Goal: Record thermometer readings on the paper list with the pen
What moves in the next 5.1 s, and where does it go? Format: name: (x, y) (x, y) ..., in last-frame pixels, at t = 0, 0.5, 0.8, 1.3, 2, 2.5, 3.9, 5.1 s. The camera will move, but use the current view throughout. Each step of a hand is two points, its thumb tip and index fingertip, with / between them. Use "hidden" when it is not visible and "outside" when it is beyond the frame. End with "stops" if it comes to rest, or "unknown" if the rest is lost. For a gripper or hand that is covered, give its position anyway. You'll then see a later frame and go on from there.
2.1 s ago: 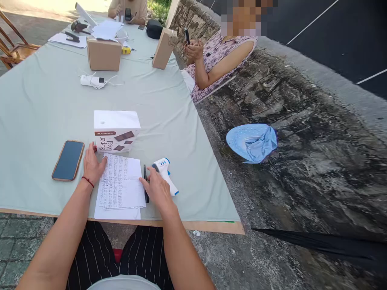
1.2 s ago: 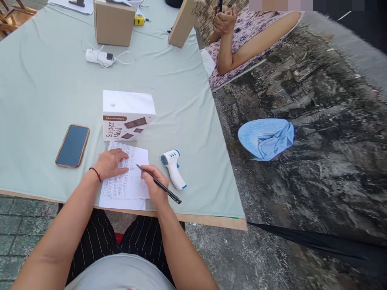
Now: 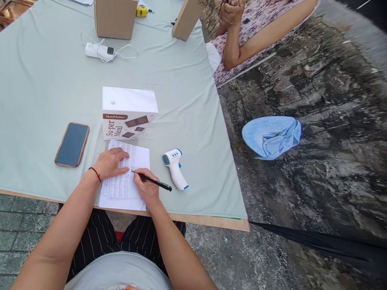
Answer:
white and blue infrared thermometer: (175, 168) (175, 168) (175, 168) (175, 168) (175, 168) (175, 168) (175, 168) (139, 149)
left hand: (126, 168)/(127, 160) (127, 167)/(127, 159) (127, 167)/(127, 159) (127, 167)/(127, 159) (127, 167)/(127, 159) (126, 166)/(126, 158) (114, 141)/(101, 122) unknown
right hand: (137, 174)/(133, 175) (138, 174)/(135, 174) (138, 174)/(134, 175) (138, 174)/(136, 175) (140, 174)/(137, 175) (141, 173)/(139, 173) (132, 144)/(139, 126) (138, 151)/(134, 160)

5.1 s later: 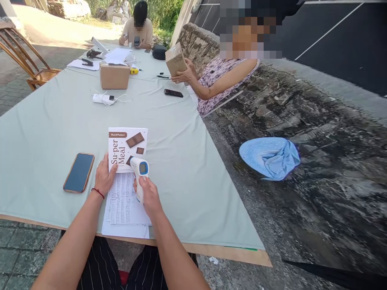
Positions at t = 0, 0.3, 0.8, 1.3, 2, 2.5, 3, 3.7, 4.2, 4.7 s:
black pen: hidden (149, 231) (149, 231) (149, 231) (149, 231) (149, 231) (153, 188) (160, 215) (159, 208) (157, 208)
white and blue infrared thermometer: (140, 174) (136, 174) (136, 175) (139, 178) (180, 182) (179, 187) (182, 193) stops
white Super Meal box: (127, 149) (127, 149) (127, 150) (128, 150) (126, 148) (129, 151) (132, 151) (138, 149) stops
right hand: (138, 176)/(136, 185) (135, 178)/(133, 182) (134, 178)/(131, 182) (135, 181)/(134, 185) (170, 188)/(168, 182) (175, 190)/(182, 188) (155, 192)/(154, 183) (152, 202)/(148, 196) (143, 201)/(141, 201) (142, 200)/(139, 201)

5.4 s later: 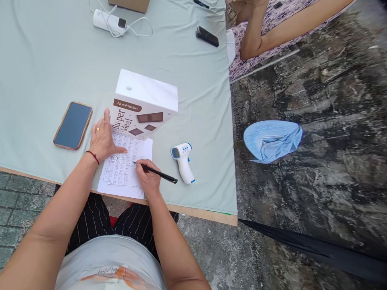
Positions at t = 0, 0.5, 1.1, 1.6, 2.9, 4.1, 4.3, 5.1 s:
black pen: (156, 172) (155, 172) (157, 172) (156, 172) (154, 164) stops
white and blue infrared thermometer: (183, 161) (183, 161) (183, 161) (183, 161) (183, 161) (139, 136) (139, 136) (168, 146)
white Super Meal box: (144, 105) (144, 105) (144, 105) (144, 105) (139, 106) (130, 103) stops
left hand: (129, 152)/(108, 108) (129, 151)/(108, 108) (128, 153)/(108, 107) (129, 151)/(108, 108) (125, 128)/(107, 98) (114, 116)/(113, 110) (115, 117)/(112, 111) (115, 121)/(109, 102)
right hand: (139, 164)/(135, 164) (139, 164)/(136, 164) (139, 164)/(137, 164) (140, 164)/(137, 164) (162, 158)/(152, 148) (132, 141)/(127, 140) (132, 141)/(127, 141) (158, 150)/(151, 149)

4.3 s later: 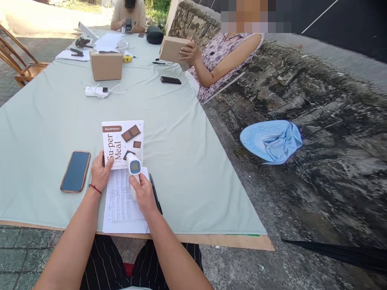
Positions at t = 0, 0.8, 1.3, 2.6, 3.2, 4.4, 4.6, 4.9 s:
black pen: (155, 193) (155, 193) (155, 193) (174, 203) (159, 203) stops
white and blue infrared thermometer: (134, 172) (157, 178) (175, 175) (182, 186) stops
white Super Meal box: (123, 144) (124, 145) (125, 144) (132, 146) stops
left hand: (113, 158)/(111, 152) (114, 160)/(107, 146) (115, 163)/(108, 145) (129, 182)/(104, 149) stops
right hand: (130, 175)/(127, 175) (150, 182)/(148, 181) (167, 183)/(175, 175) (161, 191)/(154, 188) (140, 197)/(140, 199) stops

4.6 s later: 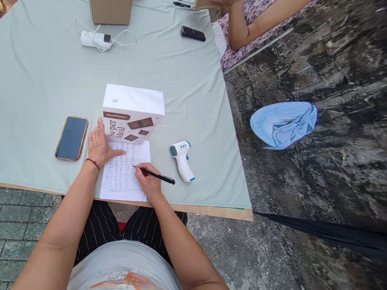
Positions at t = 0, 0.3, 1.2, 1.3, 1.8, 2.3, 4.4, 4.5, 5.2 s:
black pen: (154, 175) (153, 175) (156, 174) (155, 174) (163, 178) (152, 165) stops
white and blue infrared thermometer: (182, 160) (182, 160) (182, 160) (182, 160) (182, 160) (178, 154) (166, 154) (178, 158) (180, 153)
white Super Meal box: (133, 114) (133, 114) (133, 114) (133, 114) (133, 114) (133, 116) (125, 111) (124, 111) (126, 117)
left hand: (124, 155)/(99, 116) (124, 154)/(99, 117) (125, 154)/(100, 116) (125, 154)/(100, 116) (125, 150)/(98, 116) (119, 137)/(105, 112) (111, 130)/(104, 112) (110, 130)/(103, 110) (113, 136)/(97, 112)
right hand: (138, 168)/(136, 170) (138, 169)/(137, 170) (140, 168)/(138, 170) (140, 168)/(139, 170) (152, 164)/(148, 160) (170, 160)/(175, 148) (153, 160)/(149, 158) (158, 165)/(153, 160) (174, 157)/(182, 151)

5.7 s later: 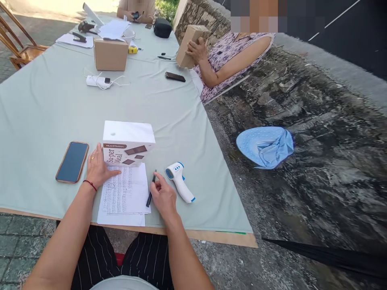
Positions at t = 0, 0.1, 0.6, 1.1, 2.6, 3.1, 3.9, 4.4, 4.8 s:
black pen: (152, 189) (156, 189) (155, 202) (155, 202) (153, 201) (156, 202) stops
right hand: (153, 184)/(152, 175) (158, 183)/(154, 177) (150, 193)/(142, 185) (138, 193)/(137, 195) (139, 194)/(136, 196) (140, 193)/(138, 195) stops

